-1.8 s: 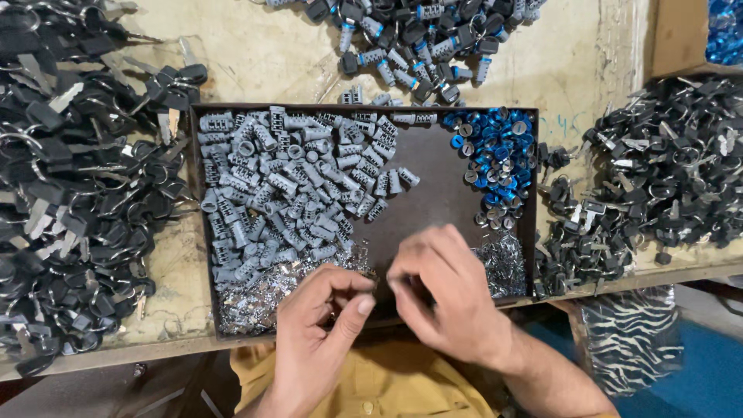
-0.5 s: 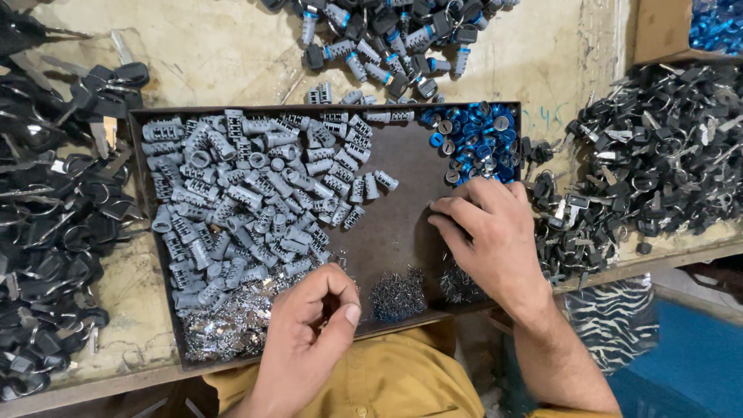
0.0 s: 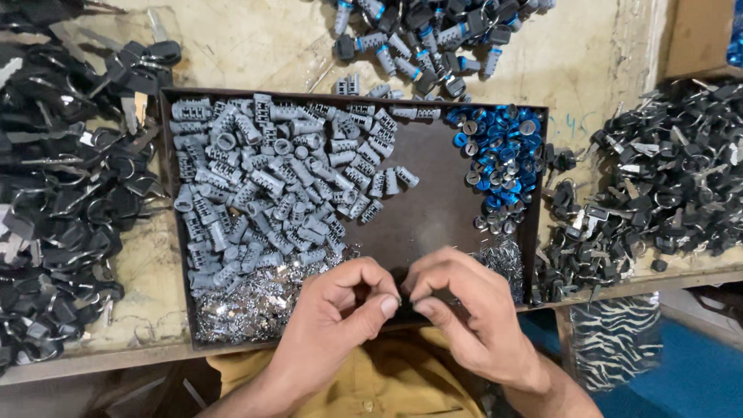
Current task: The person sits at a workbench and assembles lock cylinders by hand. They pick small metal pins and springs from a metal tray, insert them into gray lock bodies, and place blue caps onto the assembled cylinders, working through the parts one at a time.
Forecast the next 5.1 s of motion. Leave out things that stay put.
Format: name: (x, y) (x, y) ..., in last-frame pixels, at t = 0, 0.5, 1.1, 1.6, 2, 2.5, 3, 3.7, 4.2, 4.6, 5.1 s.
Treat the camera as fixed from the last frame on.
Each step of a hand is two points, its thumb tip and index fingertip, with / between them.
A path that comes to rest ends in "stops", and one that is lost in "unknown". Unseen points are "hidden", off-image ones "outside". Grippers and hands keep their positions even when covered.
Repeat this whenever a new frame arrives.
gray lock cylinder: (371, 211) (371, 211) (371, 211) (371, 211) (371, 211) (371, 211) (371, 211) (371, 211) (371, 211) (386, 211) (408, 291)
left hand: (392, 305)/(388, 307) (402, 317)/(399, 321) (385, 308)/(383, 307) (390, 310)/(387, 310) (398, 308)/(393, 313) (392, 307)/(387, 309) (388, 294)/(392, 299) (395, 295)/(393, 300) (381, 289)/(380, 295) (364, 283)/(360, 293) (381, 301)/(376, 305)
right hand: (417, 302)/(424, 294) (419, 314)/(426, 306) (466, 255)/(477, 253) (456, 247)/(457, 238) (453, 247)/(456, 241) (456, 247)/(453, 240) (406, 304)/(417, 295) (409, 302)/(421, 295) (396, 284)/(405, 264) (399, 224)/(388, 196) (417, 292)/(418, 266)

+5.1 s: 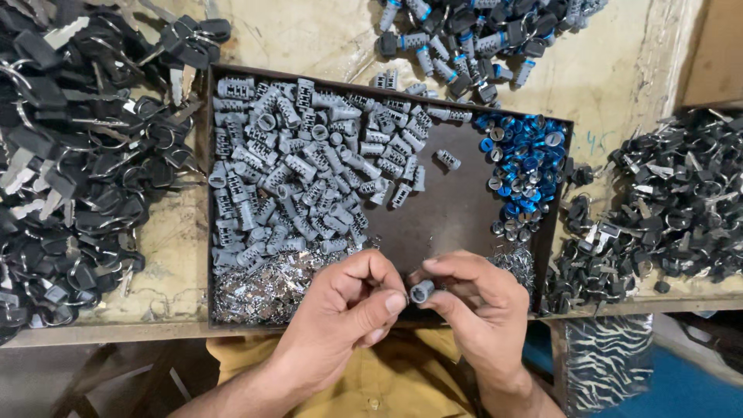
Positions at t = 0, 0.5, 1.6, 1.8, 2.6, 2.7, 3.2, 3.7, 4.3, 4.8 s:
gray lock cylinder: (423, 291) (413, 305) (393, 286) (397, 288) (410, 297) (409, 299) (398, 301) (389, 302) (399, 301) (399, 302)
blue cap: hidden hidden hidden (495, 159) (420, 297) (418, 299) (407, 302) (396, 306) (408, 303) (409, 303)
left hand: (398, 297)/(391, 302) (399, 309)/(383, 308) (388, 305)/(389, 293) (367, 305)/(371, 292) (409, 312)/(404, 303) (407, 311)/(399, 301) (397, 318)/(404, 295) (387, 309)/(395, 294) (395, 301)/(414, 285) (402, 320)/(420, 297)
right hand: (430, 293)/(433, 267) (435, 295)/(412, 283) (409, 315)/(418, 278) (492, 176)/(501, 161) (429, 310)/(424, 287) (425, 309)/(416, 288) (397, 317)/(409, 298) (621, 216)/(633, 206) (434, 321)/(446, 307) (436, 326)/(446, 315)

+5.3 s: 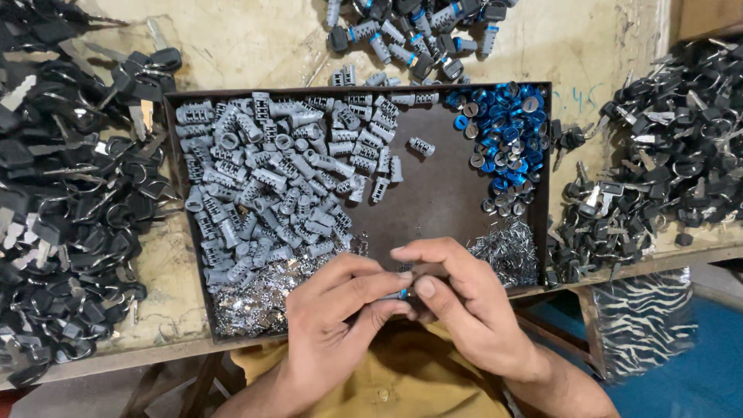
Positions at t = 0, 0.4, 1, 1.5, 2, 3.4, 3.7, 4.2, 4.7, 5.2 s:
gray lock cylinder: (391, 295) (375, 295) (384, 307) (394, 328) (428, 213) (414, 159) stops
blue cap: (403, 294) (387, 303) (397, 312) (402, 328) (440, 212) (426, 164) stops
black-headed keys on a ring: (425, 290) (442, 283) (442, 313) (419, 324) (456, 215) (452, 172) stops
left hand: (404, 302)/(402, 278) (381, 294)/(389, 291) (389, 307)/(397, 301) (408, 339)/(400, 310) (389, 309)/(365, 257) (379, 313)/(379, 311) (360, 307)/(352, 310) (395, 297)/(393, 297) (403, 300)/(403, 302) (403, 298)/(397, 301)
right hand: (420, 287)/(399, 258) (404, 321)/(394, 283) (411, 335)/(419, 290) (424, 332)/(394, 298) (439, 228)/(435, 194) (431, 248)/(444, 222) (444, 216)/(441, 206) (419, 295)/(416, 291) (425, 301)/(424, 293) (419, 296)/(418, 283)

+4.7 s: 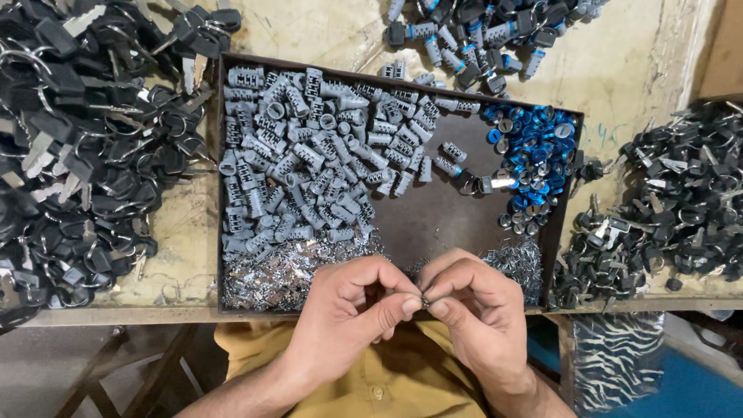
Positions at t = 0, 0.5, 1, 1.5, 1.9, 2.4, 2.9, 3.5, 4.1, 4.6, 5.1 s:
gray lock cylinder: (403, 183) (403, 183) (403, 183) (403, 183) (403, 183) (403, 183) (403, 183) (403, 183) (397, 176) (424, 290) (423, 300)
left hand: (414, 301)/(412, 304) (413, 300)/(406, 301) (387, 304)/(383, 304) (415, 302)/(410, 308) (407, 286)/(409, 290) (412, 290)/(412, 294) (415, 291)/(414, 293) (416, 293)/(412, 297) (382, 275)/(378, 282) (405, 298)/(397, 300) (406, 300)/(391, 304)
right hand: (433, 306)/(432, 299) (426, 301)/(428, 287) (514, 285)/(518, 275) (479, 302)/(476, 303) (422, 292)/(437, 289) (423, 295)/(437, 291) (427, 294)/(440, 288) (422, 295)/(437, 287) (408, 194)/(400, 158) (438, 293)/(424, 271) (444, 296)/(417, 277)

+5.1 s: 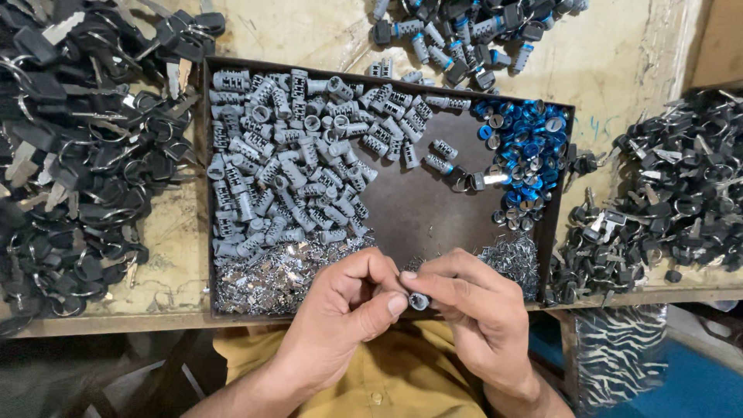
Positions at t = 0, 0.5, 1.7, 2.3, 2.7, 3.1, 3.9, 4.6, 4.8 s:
gray lock cylinder: (418, 300) (410, 311) (400, 290) (405, 299) (402, 294) (399, 288) (375, 281) (355, 274) (381, 302)
blue cap: hidden hidden (427, 252) (417, 293) (404, 302) hidden hidden (369, 276) (375, 283)
black-headed keys on a ring: hidden hidden hidden hidden hidden hidden (421, 322) (458, 278) (452, 291)
left hand: (401, 300)/(386, 304) (400, 308)/(379, 307) (399, 299)/(393, 292) (404, 311)/(397, 304) (402, 305)/(389, 296) (397, 297)/(402, 282) (388, 302)/(397, 284) (372, 280)/(374, 267) (378, 290)/(393, 294)
right hand: (440, 295)/(412, 276) (436, 310)/(407, 282) (444, 266)/(439, 249) (423, 309)/(421, 272) (416, 316)/(411, 291) (407, 329)/(416, 285) (425, 318)/(427, 300) (430, 287)/(418, 246) (394, 319)/(398, 289)

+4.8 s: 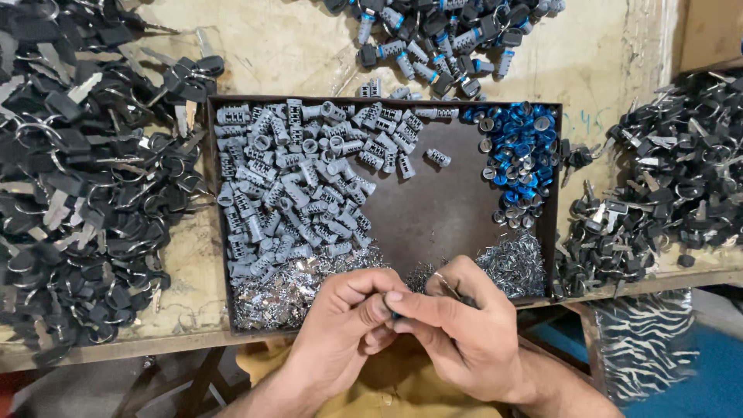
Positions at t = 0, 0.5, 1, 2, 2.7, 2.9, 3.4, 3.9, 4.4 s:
gray lock cylinder: (388, 309) (385, 302) (403, 333) hidden hidden hidden hidden hidden hidden
blue cap: (380, 290) (396, 307) (412, 333) hidden hidden hidden hidden hidden hidden
black-headed keys on a ring: (455, 293) (450, 323) (428, 327) hidden hidden hidden hidden hidden hidden
left hand: (384, 297)/(400, 301) (389, 305)/(399, 299) (399, 333)/(403, 313) (358, 305)/(357, 298) (346, 299)/(343, 289) (347, 295)/(345, 286) (364, 310)/(355, 295) (404, 345)/(398, 342) (392, 322)/(388, 321)
right hand: (402, 324)/(402, 295) (409, 335)/(422, 295) (431, 320)/(408, 284) (385, 283)/(372, 258) (385, 280)/(378, 266) (385, 281)/(372, 265) (398, 295)/(397, 288) (414, 350)/(424, 339) (443, 246)/(439, 236)

